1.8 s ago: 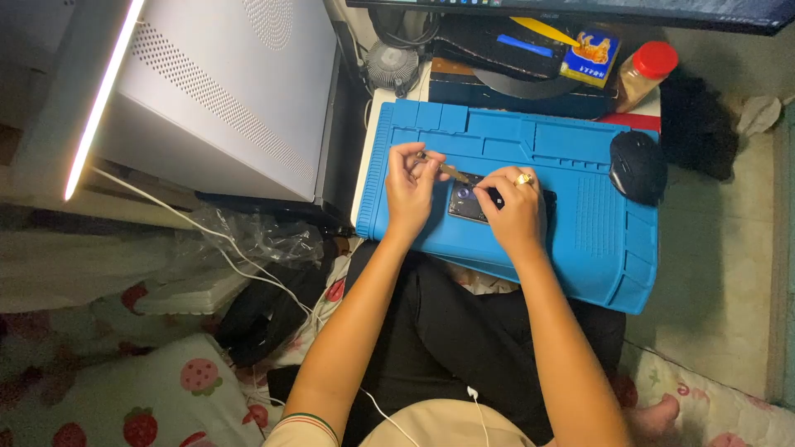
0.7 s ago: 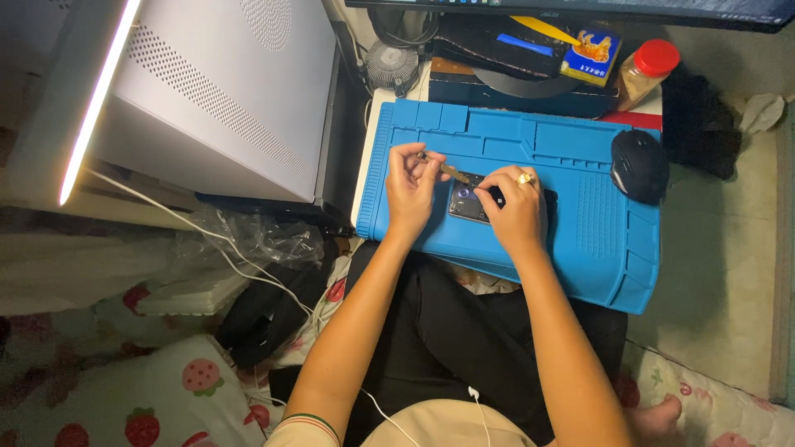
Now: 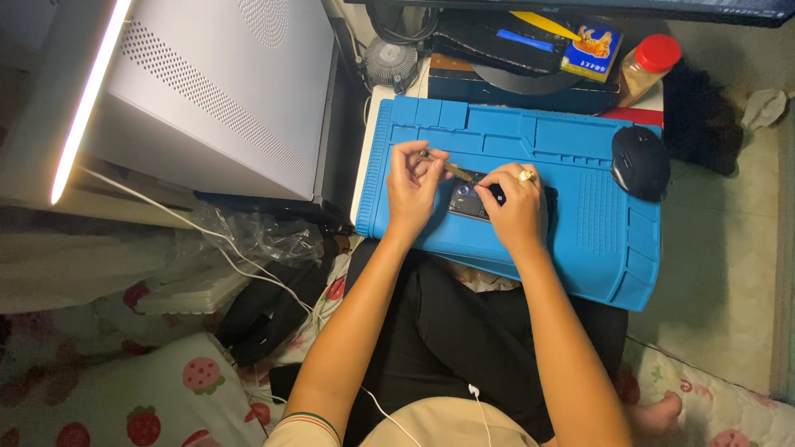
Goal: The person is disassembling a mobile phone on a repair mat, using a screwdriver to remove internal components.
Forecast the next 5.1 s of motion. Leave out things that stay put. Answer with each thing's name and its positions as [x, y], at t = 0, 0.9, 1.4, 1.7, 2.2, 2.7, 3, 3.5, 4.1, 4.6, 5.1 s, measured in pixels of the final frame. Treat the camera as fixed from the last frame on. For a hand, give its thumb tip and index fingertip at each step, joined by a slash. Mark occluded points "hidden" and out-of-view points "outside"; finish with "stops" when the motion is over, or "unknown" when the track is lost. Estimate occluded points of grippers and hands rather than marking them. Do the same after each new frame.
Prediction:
small gold precision screwdriver: [447, 166] [436, 158] [457, 162] [445, 158] [426, 152] [407, 146] [404, 139] [400, 138] [429, 153] [443, 164] [445, 165]
left hand: [437, 161]/[426, 146] [435, 155]/[422, 145] [458, 151]/[465, 145] [470, 149]/[468, 144] [465, 147]/[470, 142] [411, 146]/[393, 128] [402, 137]/[389, 122] [401, 137]/[387, 119] [426, 151]/[410, 129] [437, 160]/[425, 137] [439, 162]/[427, 137]
right hand: [477, 185]/[484, 188] [487, 180]/[482, 177] [485, 179]/[482, 178] [486, 180]/[483, 179] [486, 181]/[483, 179] [486, 180]/[483, 180] [488, 179]/[482, 175] [488, 179]/[482, 174] [491, 176]/[485, 173] [478, 182]/[483, 179] [480, 180]/[485, 183]

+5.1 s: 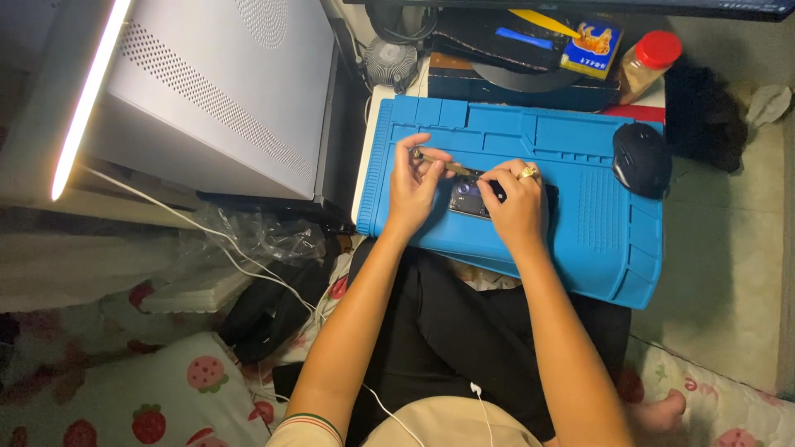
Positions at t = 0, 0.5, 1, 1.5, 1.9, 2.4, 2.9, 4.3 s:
small gold precision screwdriver: [445, 164] [445, 164] [448, 165] [442, 164] [463, 157] [472, 159] [476, 159] [454, 152]
left hand: [439, 161]/[427, 137] [437, 161]/[426, 137] [441, 161]/[430, 140] [444, 162]/[426, 145] [465, 156]/[451, 140] [476, 160]/[464, 142] [479, 161]/[471, 141] [453, 146]/[435, 135]
right hand: [481, 179]/[485, 182] [481, 179]/[483, 182] [480, 180]/[483, 183] [530, 181]/[506, 164] [532, 180]/[510, 164] [530, 178]/[509, 163] [530, 178]/[509, 164] [486, 177]/[494, 175]

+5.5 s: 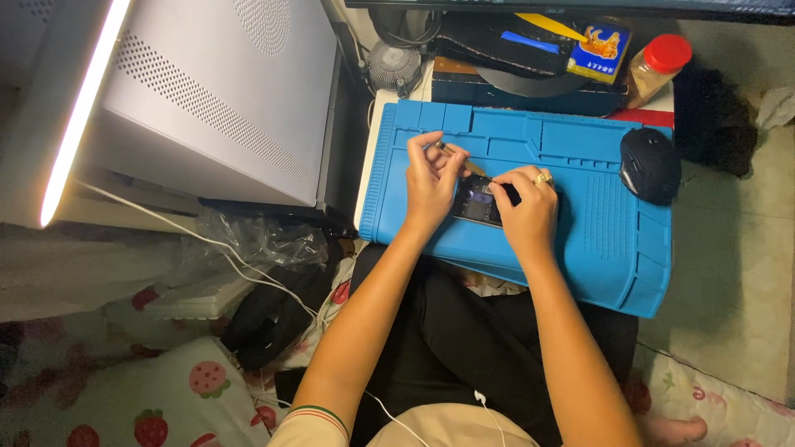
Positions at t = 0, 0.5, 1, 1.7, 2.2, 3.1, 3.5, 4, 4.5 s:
small gold precision screwdriver: [461, 160] [456, 165] [471, 166] hidden hidden hidden hidden [497, 170] [398, 144]
left hand: [458, 153]/[441, 136] [466, 159]/[446, 143] [472, 165]/[459, 146] [511, 167]/[524, 161] [513, 163]/[518, 156] [516, 169]/[521, 155] [515, 167]/[525, 158] [509, 168]/[517, 155] [399, 141]/[380, 121]
right hand: [494, 182]/[496, 184] [513, 181]/[502, 173] [534, 191]/[515, 162] [530, 179]/[517, 162] [529, 183]/[514, 162] [524, 187]/[511, 167] [522, 187]/[512, 168] [524, 183]/[507, 169] [521, 192]/[495, 185]

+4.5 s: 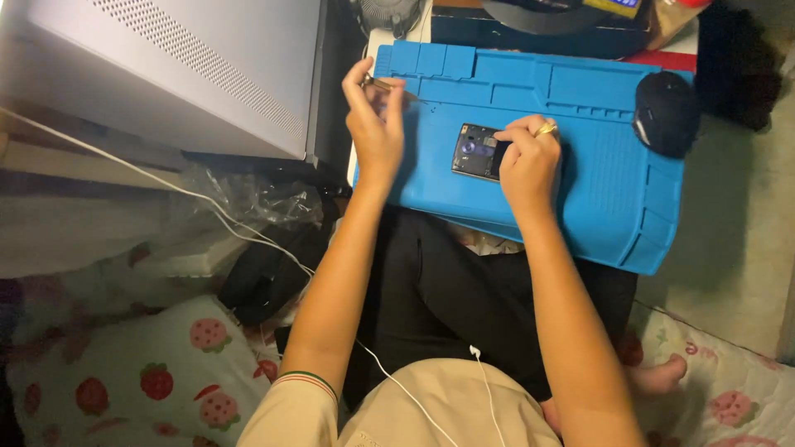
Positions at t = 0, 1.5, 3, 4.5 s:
small gold precision screwdriver: [394, 91] [454, 118] [464, 127] hidden
left hand: [395, 87]/[374, 64] [450, 119]/[434, 86] [467, 129]/[457, 98] [514, 135]/[527, 120]
right hand: [526, 145]/[499, 138] [489, 134]/[496, 138] [539, 137]/[517, 114] [530, 136]/[512, 123]

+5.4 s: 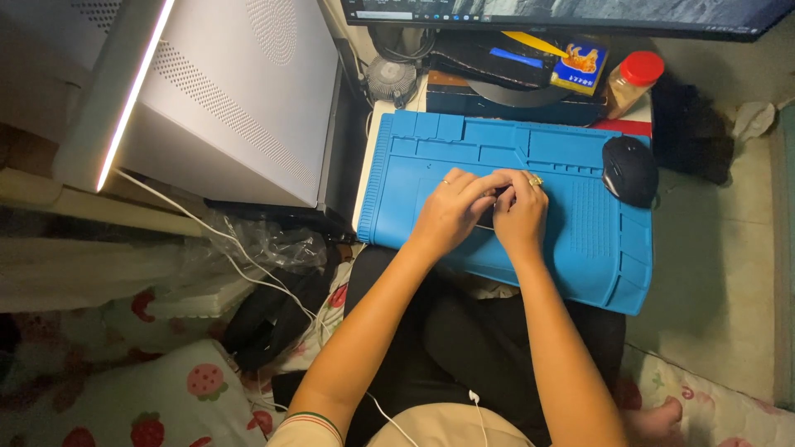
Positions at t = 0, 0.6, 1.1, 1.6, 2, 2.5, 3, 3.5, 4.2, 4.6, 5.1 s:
small gold precision screwdriver: hidden [394, 151] [400, 147] [444, 172] [442, 171] [443, 171] [444, 172] [441, 181] [473, 193] [494, 201] hidden
left hand: [492, 196]/[503, 181] [398, 151]/[377, 129] [403, 148]/[387, 127] [441, 173]/[422, 148] [440, 173]/[420, 148] [440, 172]/[422, 149] [442, 174]/[424, 152] [446, 184]/[423, 158] [472, 203]/[472, 182] [493, 203]/[505, 194] [490, 201]/[497, 192]
right hand: [513, 186]/[498, 181] [514, 189]/[491, 180] [513, 187]/[492, 179] [472, 192]/[479, 181] [474, 191]/[479, 188] [478, 188]/[481, 190] [477, 190]/[480, 191] [521, 187]/[498, 172] [524, 185]/[500, 171] [524, 185]/[497, 176] [521, 185]/[493, 181]

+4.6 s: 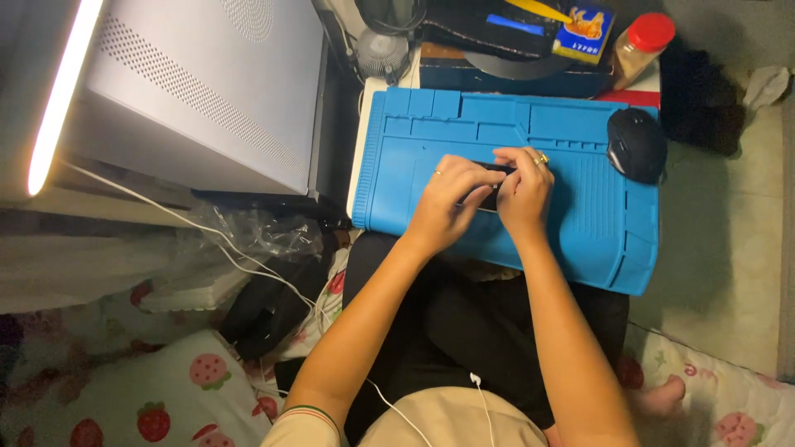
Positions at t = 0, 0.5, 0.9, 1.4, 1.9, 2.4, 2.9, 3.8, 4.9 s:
small gold precision screwdriver: [492, 185] hidden hidden hidden hidden hidden [387, 136] [435, 153] [441, 155]
left hand: [491, 187]/[504, 177] [489, 185]/[496, 175] [495, 189]/[509, 179] [485, 188]/[497, 178] [496, 198]/[501, 190] [477, 191]/[479, 173] [392, 140]/[374, 117] [436, 149]/[411, 130] [445, 151]/[421, 130]
right hand: [525, 166]/[496, 157] [521, 166]/[492, 163] [511, 171]/[491, 168] [509, 169]/[489, 169] [500, 169]/[488, 168] [513, 165]/[489, 169] [513, 170]/[488, 167] [470, 172]/[475, 163] [472, 171]/[477, 172]

